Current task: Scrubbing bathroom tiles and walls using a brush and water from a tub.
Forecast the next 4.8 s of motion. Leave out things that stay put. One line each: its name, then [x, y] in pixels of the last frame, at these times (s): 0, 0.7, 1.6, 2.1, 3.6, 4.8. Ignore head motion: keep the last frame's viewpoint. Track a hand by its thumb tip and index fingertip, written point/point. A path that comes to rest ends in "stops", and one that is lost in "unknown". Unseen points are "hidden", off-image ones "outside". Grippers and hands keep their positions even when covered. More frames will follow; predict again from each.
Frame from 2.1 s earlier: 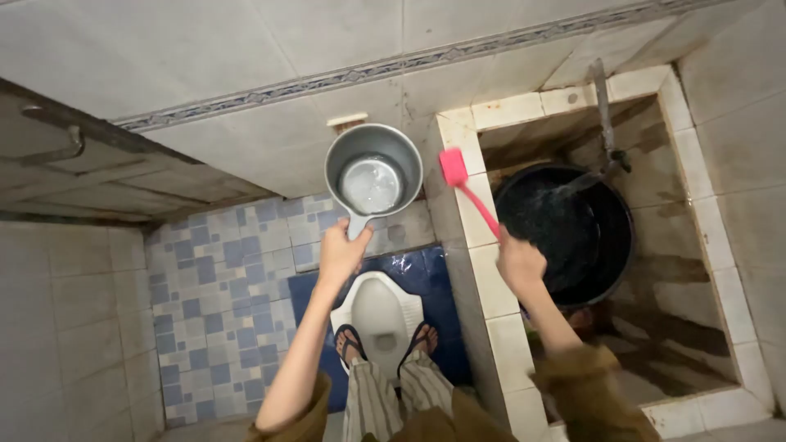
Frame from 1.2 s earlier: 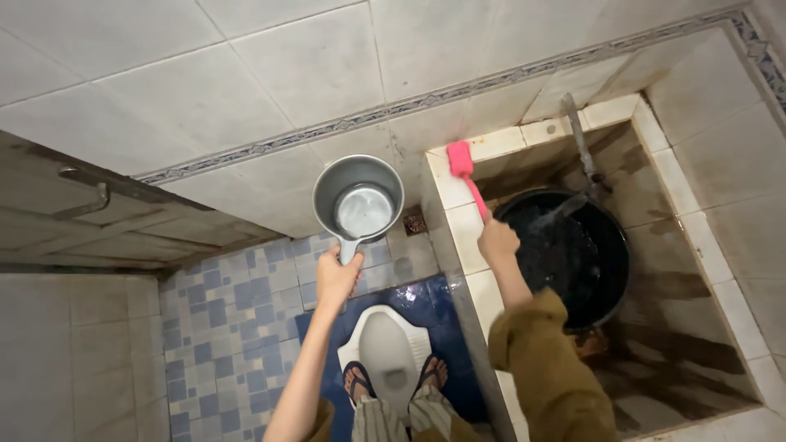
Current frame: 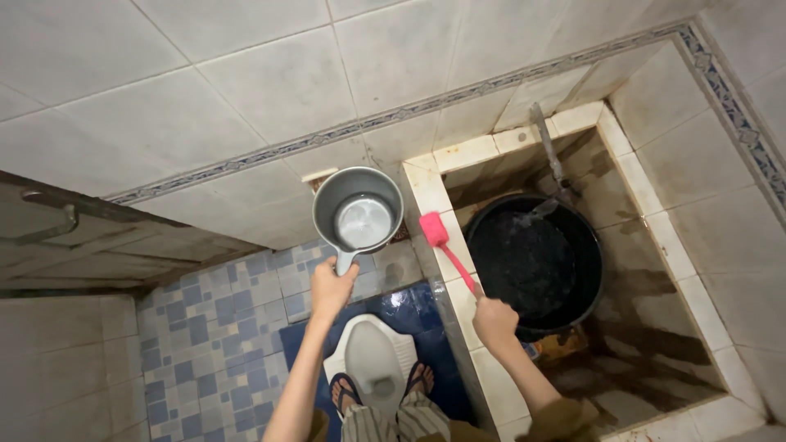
gray plastic water dipper: [359, 212] [364, 210] [354, 192] [344, 195] [388, 172] [370, 177]
pink long-handled scrub brush: [452, 258] [445, 247] [420, 208] [426, 232] [456, 181] [441, 191]
left hand: [356, 262]/[351, 274] [361, 261]/[355, 274] [339, 242]/[332, 251] [317, 240]/[309, 244] [368, 209]/[357, 219] [352, 217]/[343, 227]
right hand: [482, 306]/[477, 286] [474, 296]/[468, 277] [441, 238]/[445, 245] [428, 287]/[432, 288] [446, 227]/[452, 220] [429, 238]/[437, 229]

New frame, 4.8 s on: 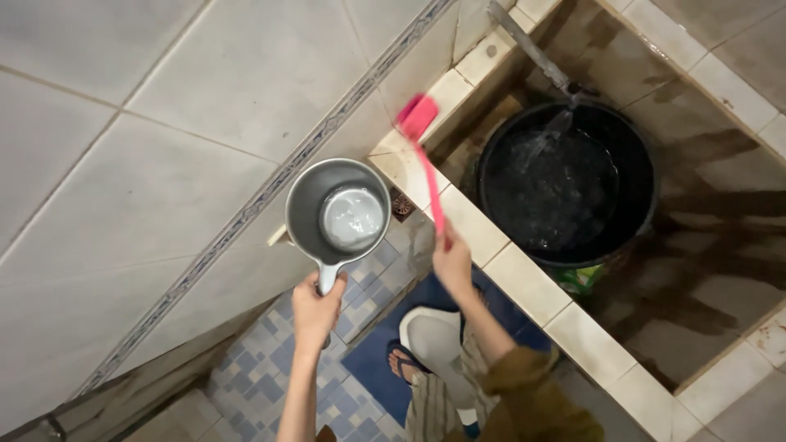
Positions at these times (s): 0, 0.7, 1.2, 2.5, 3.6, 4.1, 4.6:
gray plastic water dipper: [339, 214] [316, 223] [290, 235] [335, 205] [395, 157] [406, 161] [401, 168]
pink long-handled scrub brush: [427, 167] [453, 155] [431, 133] [425, 79] [457, 58] stops
left hand: [343, 273]/[340, 288] [322, 284]/[319, 301] [304, 298]/[302, 314] [320, 267]/[315, 268] [382, 209]/[373, 213] [390, 212]/[382, 214] [385, 221]/[377, 219]
right hand: [441, 231]/[444, 216] [477, 179]/[480, 171] [455, 104]/[446, 85] [447, 26]/outside [503, 53]/[508, 32] [495, 75]/[486, 53] [489, 70]/[488, 58]

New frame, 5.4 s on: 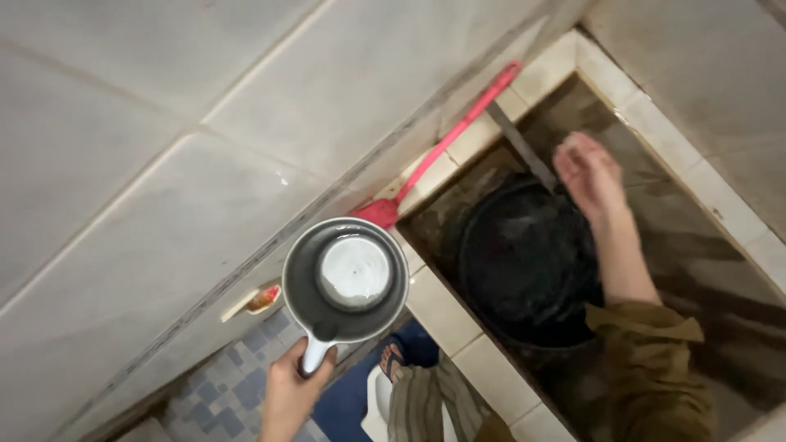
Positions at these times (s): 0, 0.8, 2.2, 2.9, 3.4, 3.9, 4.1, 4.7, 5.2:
gray plastic water dipper: [345, 282] [339, 274] [263, 357] [212, 433] [288, 370] [316, 291] [313, 282] [317, 267] [279, 319]
pink long-handled scrub brush: [440, 149] [440, 149] [430, 233] [406, 312] [438, 390] [460, 408] [460, 402] [412, 359] [418, 249]
left hand: [331, 352]/[322, 353] [328, 344]/[319, 356] [255, 439]/[252, 435] outside [274, 394]/[270, 397] [347, 284]/[346, 280] [355, 274]/[354, 268] [329, 298]/[331, 298] [261, 387]/[243, 391]
right hand: [580, 146]/[578, 135] [478, 238]/[475, 234] [516, 229]/[509, 220] [437, 338]/[444, 321] [481, 414]/[476, 390] [499, 435]/[494, 406] [499, 437]/[493, 400] [462, 412]/[456, 365] [431, 288]/[436, 272]

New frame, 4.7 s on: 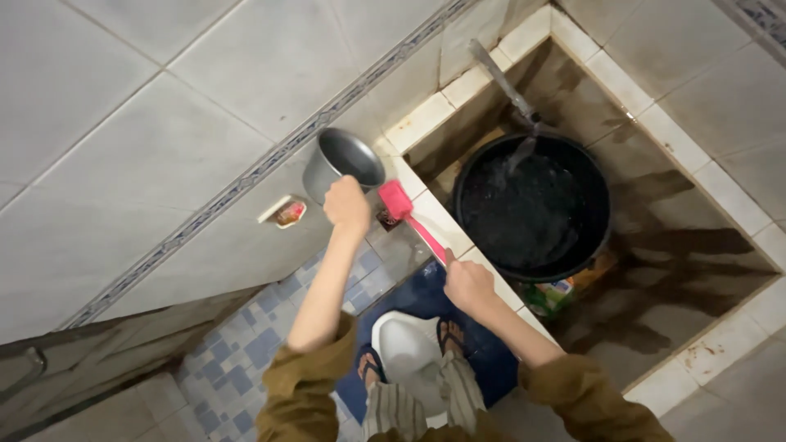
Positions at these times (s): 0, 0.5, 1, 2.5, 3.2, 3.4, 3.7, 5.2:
gray plastic water dipper: [343, 163] [315, 182] [313, 181] [369, 148] [377, 130] [375, 125] [367, 114] [424, 95]
pink long-handled scrub brush: [415, 225] [432, 149] [422, 159] [467, 130] [472, 127] [461, 145] [493, 122] [543, 64]
left hand: [351, 189]/[351, 192] [299, 232]/[283, 242] [278, 225]/[273, 213] [334, 186]/[323, 181] [342, 171]/[333, 164] [341, 165]/[331, 159] [328, 158]/[317, 155] [404, 141]/[389, 138]
right hand: [454, 280]/[450, 247] [432, 195]/[436, 186] [413, 204]/[418, 202] [464, 175]/[472, 166] [480, 166]/[484, 159] [480, 182]/[482, 172] [508, 177]/[512, 161] [560, 88]/[558, 99]

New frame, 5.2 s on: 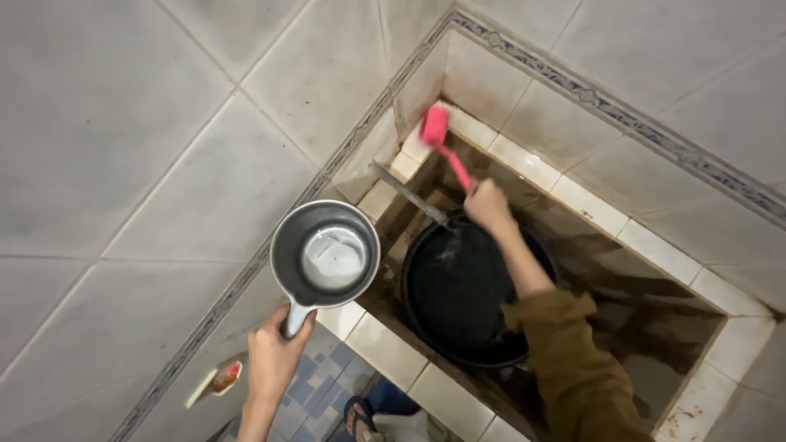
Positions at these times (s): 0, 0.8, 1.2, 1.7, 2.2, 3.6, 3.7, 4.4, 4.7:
gray plastic water dipper: [324, 255] [313, 274] [318, 275] [329, 267] [361, 218] [368, 225] [369, 225] [348, 236] [345, 238]
pink long-handled scrub brush: [450, 155] [446, 156] [443, 169] [449, 172] [446, 172] [451, 172] [458, 158] [484, 146] [515, 156]
left hand: [312, 316]/[297, 311] [305, 336]/[290, 329] [308, 337]/[292, 328] [317, 323]/[299, 322] [343, 270]/[323, 268] [353, 285]/[336, 282] [353, 285]/[335, 281] [331, 296]/[316, 291] [327, 298]/[311, 292]
right hand: [469, 185]/[472, 191] [461, 197]/[464, 196] [461, 211]/[463, 206] [479, 215]/[479, 215] [480, 217]/[475, 202] [475, 215]/[475, 201] [477, 196]/[477, 190] [520, 172]/[521, 171] [563, 187]/[554, 171]

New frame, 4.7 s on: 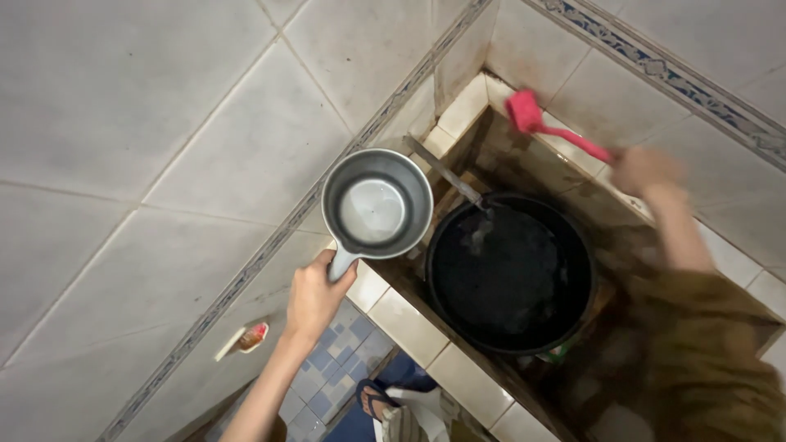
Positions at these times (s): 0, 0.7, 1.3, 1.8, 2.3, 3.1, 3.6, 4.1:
gray plastic water dipper: [377, 205] [378, 207] [381, 206] [382, 206] [391, 200] [475, 267] [472, 275] [496, 267]
pink long-handled scrub brush: [561, 133] [587, 157] [534, 128] [513, 122] [587, 171] [655, 291] [634, 325] [639, 303]
left hand: [355, 264]/[339, 257] [355, 264]/[341, 256] [358, 266]/[344, 257] [359, 268]/[344, 258] [369, 253]/[352, 245] [468, 283]/[462, 286] [469, 296]/[463, 295] [470, 290]/[462, 282]
right hand: [612, 169]/[604, 151] [644, 201]/[658, 217] [560, 185]/[555, 162] [524, 191]/[523, 171] [637, 237]/[628, 207] [695, 373]/[701, 355] [664, 413]/[670, 394] [672, 396]/[676, 377]

